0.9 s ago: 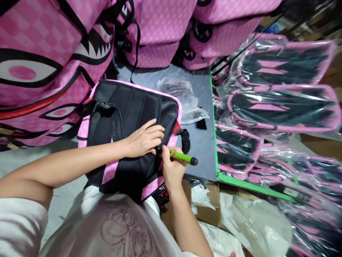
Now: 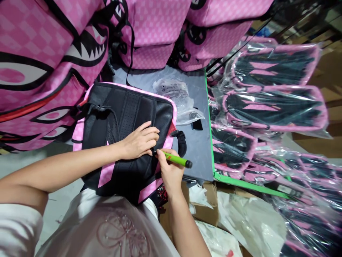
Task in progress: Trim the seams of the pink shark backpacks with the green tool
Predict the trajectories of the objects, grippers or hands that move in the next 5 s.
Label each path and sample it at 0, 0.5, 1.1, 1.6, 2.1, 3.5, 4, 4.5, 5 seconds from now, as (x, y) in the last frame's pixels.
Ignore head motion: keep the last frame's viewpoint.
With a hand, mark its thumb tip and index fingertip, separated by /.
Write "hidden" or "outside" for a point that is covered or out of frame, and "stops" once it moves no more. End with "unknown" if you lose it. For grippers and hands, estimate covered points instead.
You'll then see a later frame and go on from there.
green pen-shaped tool: (176, 159) (194, 156) (172, 229) (176, 232) (238, 229) (172, 176) outside (158, 194) (154, 194)
pink and black shark backpack: (126, 137) (127, 133) (148, 149) (155, 154) (154, 149) (121, 160) (139, 212) (143, 193) (146, 180)
left hand: (155, 155)/(152, 147) (155, 150)/(154, 143) (157, 149)/(157, 141) (159, 150)/(159, 144) (162, 153)/(163, 145) (146, 157)/(147, 148) (174, 201)/(165, 191) (138, 139)/(158, 112) (144, 136)/(164, 107)
right hand: (159, 150)/(160, 152) (178, 152)/(173, 151) (170, 220)/(168, 220) (174, 226)/(174, 224) (233, 214)/(225, 205) (159, 169)/(155, 168) unknown

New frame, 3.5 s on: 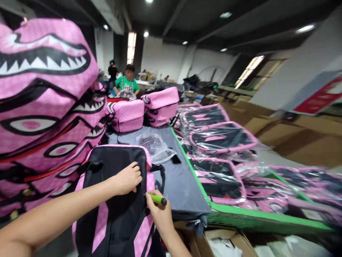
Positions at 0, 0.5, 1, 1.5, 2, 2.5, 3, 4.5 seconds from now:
green pen-shaped tool: (157, 199) (177, 226) (142, 201) (141, 205) (148, 197) (146, 162) (144, 168) (139, 178)
pink and black shark backpack: (118, 196) (130, 208) (134, 209) (138, 208) (139, 204) (131, 198) (135, 200) (131, 200)
left hand: (138, 190)/(137, 181) (149, 197)/(141, 189) (127, 169)/(134, 151) (132, 171)/(140, 150) (132, 174)/(143, 149) (132, 169)/(142, 149) (131, 172)/(141, 148) (133, 166)/(136, 147)
right hand: (146, 194)/(145, 197) (161, 203)/(166, 191) (136, 189)/(133, 179) (135, 195)/(132, 183) (141, 190)/(139, 180) (135, 173)/(144, 155) (140, 175)/(144, 157) (136, 180)/(132, 177)

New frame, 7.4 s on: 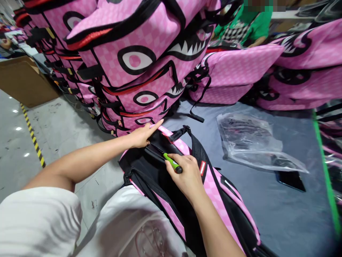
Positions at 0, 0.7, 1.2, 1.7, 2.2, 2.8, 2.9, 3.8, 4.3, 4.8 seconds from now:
green pen-shaped tool: (172, 163) (160, 150) (158, 150) (157, 149) (155, 149) (154, 147) (176, 157) hidden hidden (252, 187)
pink and black shark backpack: (184, 191) (176, 177) (171, 174) (172, 175) (169, 174) (172, 171) (173, 177) (179, 168) (180, 169) (177, 173)
right hand: (167, 160)/(166, 156) (153, 148)/(153, 145) (152, 147)/(152, 144) (152, 147)/(152, 144) (152, 147)/(151, 144) (152, 148)/(151, 145) (177, 150)/(174, 146) (232, 158)/(236, 152) unknown

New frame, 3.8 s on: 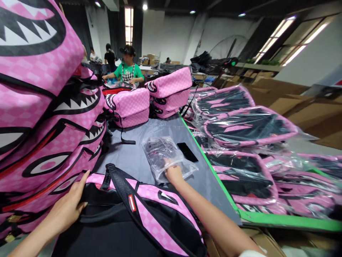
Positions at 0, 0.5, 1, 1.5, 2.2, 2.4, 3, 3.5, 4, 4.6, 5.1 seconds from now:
green pen-shaped tool: hidden hidden (182, 181) (182, 168) (186, 174) (188, 176) (176, 206) outside outside (182, 180) outside
pink and black shark backpack: (128, 218) (129, 219) (127, 226) (129, 238) (125, 243) (126, 243) outside stops
small black and pink card: hidden hidden hidden (172, 174) (173, 174) (173, 174) outside outside outside (113, 242) (103, 252)
left hand: (84, 198)/(87, 172) (84, 199)/(88, 171) (84, 200)/(87, 171) (83, 202)/(86, 172) (81, 205)/(83, 174) (82, 205)/(84, 174) (113, 251)/outside outside outside (108, 245)/(109, 246) (99, 256)/(96, 256)

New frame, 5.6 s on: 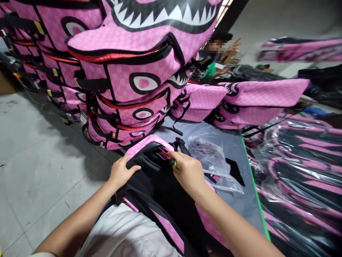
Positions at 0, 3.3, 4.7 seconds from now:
pink and black shark backpack: (166, 193) (222, 64) (222, 64)
pink and black shark backpack: (144, 44) (169, 10) hidden
left hand: (139, 164)/(133, 157) (229, 56)/outside unknown

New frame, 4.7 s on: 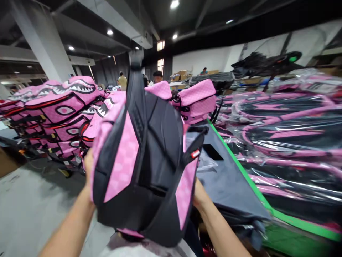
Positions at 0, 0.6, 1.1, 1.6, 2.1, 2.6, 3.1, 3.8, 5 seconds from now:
green pen-shaped tool: hidden (168, 177) (178, 185) (168, 195) (182, 185) (184, 166) (180, 170) stops
pink and black shark backpack: hidden (149, 179) (152, 177) (151, 178) (150, 175) (149, 176) (147, 171) stops

